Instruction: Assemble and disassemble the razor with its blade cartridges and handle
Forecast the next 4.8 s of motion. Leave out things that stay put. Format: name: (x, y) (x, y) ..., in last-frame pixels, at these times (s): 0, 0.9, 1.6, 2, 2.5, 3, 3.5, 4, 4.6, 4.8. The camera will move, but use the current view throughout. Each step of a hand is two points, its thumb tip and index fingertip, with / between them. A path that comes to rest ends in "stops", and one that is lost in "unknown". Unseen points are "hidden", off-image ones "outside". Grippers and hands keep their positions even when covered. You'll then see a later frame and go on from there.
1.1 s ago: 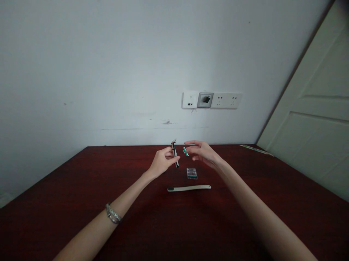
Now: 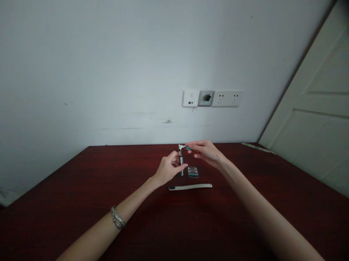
silver and black razor handle: (182, 160) (181, 160) (184, 161) (187, 163) (184, 162) (185, 165) (183, 164) (172, 150) stops
black and green blade cartridge: (188, 148) (187, 144) (184, 144) (183, 141) (185, 143) (186, 144) (186, 145) (184, 149) stops
left hand: (188, 166)/(183, 159) (187, 165)/(183, 160) (190, 168)/(183, 163) (194, 170)/(184, 166) (191, 165)/(186, 162) (193, 168)/(187, 166) (190, 165)/(185, 165) (179, 153)/(176, 154) (180, 152)/(179, 153) (180, 151)/(179, 152)

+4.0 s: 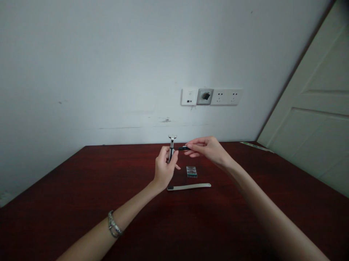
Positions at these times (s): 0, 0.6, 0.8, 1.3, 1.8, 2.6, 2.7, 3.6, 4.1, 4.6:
left hand: (178, 153)/(175, 154) (179, 152)/(178, 153) (179, 150)/(178, 152) (176, 149)/(176, 150) (177, 149)/(177, 151) (174, 148)/(173, 152) (175, 148)/(175, 151) (175, 148)/(174, 150) (169, 147)/(175, 152) (176, 151)/(182, 157)

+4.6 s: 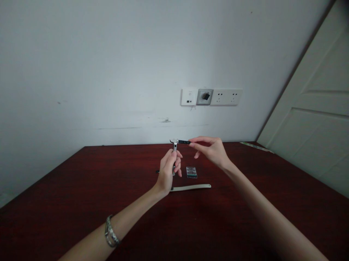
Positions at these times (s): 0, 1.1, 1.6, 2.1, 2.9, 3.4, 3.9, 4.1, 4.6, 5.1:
silver and black razor handle: (174, 156) (179, 159) (179, 160) (179, 160) (179, 159) stops
left hand: (176, 151)/(182, 157) (181, 155)/(181, 171) (180, 154)/(181, 170) (180, 154)/(181, 170) (180, 154)/(181, 170) (180, 154)/(182, 169) (182, 154)/(184, 168) stops
right hand: (190, 145)/(189, 143) (188, 149)/(186, 146) (188, 149)/(185, 146) (188, 149)/(185, 146) (188, 150)/(184, 146) (188, 151)/(185, 148) (188, 150)/(185, 147) (189, 150)/(186, 147) stops

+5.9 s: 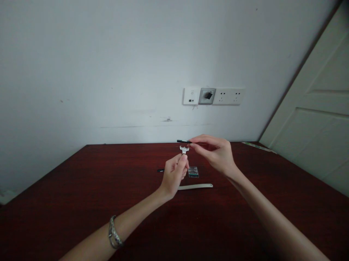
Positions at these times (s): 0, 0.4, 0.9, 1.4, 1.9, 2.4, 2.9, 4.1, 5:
silver and black razor handle: (184, 159) (177, 157) (177, 156) (171, 153) (172, 154) (171, 155) (183, 162) stops
black and green blade cartridge: (184, 141) (192, 147) (188, 151) (182, 146) (183, 146) (183, 147) (185, 144) (182, 147) (181, 147)
left hand: (185, 155)/(186, 168) (187, 156)/(184, 162) (188, 155)/(188, 158) (183, 150)/(183, 150) (184, 151)/(186, 150) (183, 151)/(185, 154) (182, 158)/(188, 171) (181, 156)/(184, 170) (181, 156)/(184, 170)
right hand: (193, 146)/(189, 143) (196, 143)/(189, 142) (192, 148)/(183, 144) (190, 155)/(182, 147) (190, 151)/(183, 149) (190, 149)/(185, 148) (193, 146)/(190, 144) (191, 150)/(185, 147) (190, 149)/(184, 148)

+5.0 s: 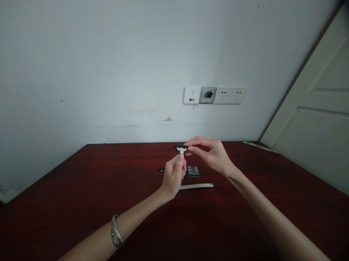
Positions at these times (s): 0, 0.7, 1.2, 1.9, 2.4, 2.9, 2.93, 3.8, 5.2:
right hand: (189, 149)/(184, 147) (188, 148)/(184, 147) (189, 147)/(186, 144) (188, 147)/(186, 144) (187, 147)/(185, 144) (187, 147)/(185, 145) (187, 147)/(185, 145) (188, 148)/(183, 148) (191, 142)/(185, 140)

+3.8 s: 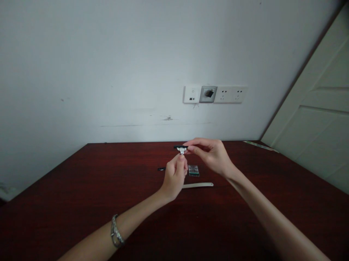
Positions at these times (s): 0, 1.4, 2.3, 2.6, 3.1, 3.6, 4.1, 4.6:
silver and black razor handle: (182, 159) (180, 156) (172, 151) (172, 151) (175, 155) (176, 158) (174, 161) (177, 171)
black and green blade cartridge: (181, 147) (179, 143) (166, 134) (166, 135) (175, 140) (175, 141) (176, 145) (175, 159)
left hand: (181, 155)/(185, 169) (179, 151)/(183, 163) (174, 143)/(175, 146) (175, 144)/(173, 146) (180, 148)/(176, 150) (180, 152)/(176, 153) (180, 154)/(175, 156) (161, 152)/(156, 153)
right hand: (188, 148)/(183, 148) (192, 141)/(185, 139) (188, 155)/(186, 151) (176, 163)/(177, 158) (174, 166)/(176, 162) (174, 168)/(176, 168) (174, 168)/(176, 173) (178, 175)/(181, 181)

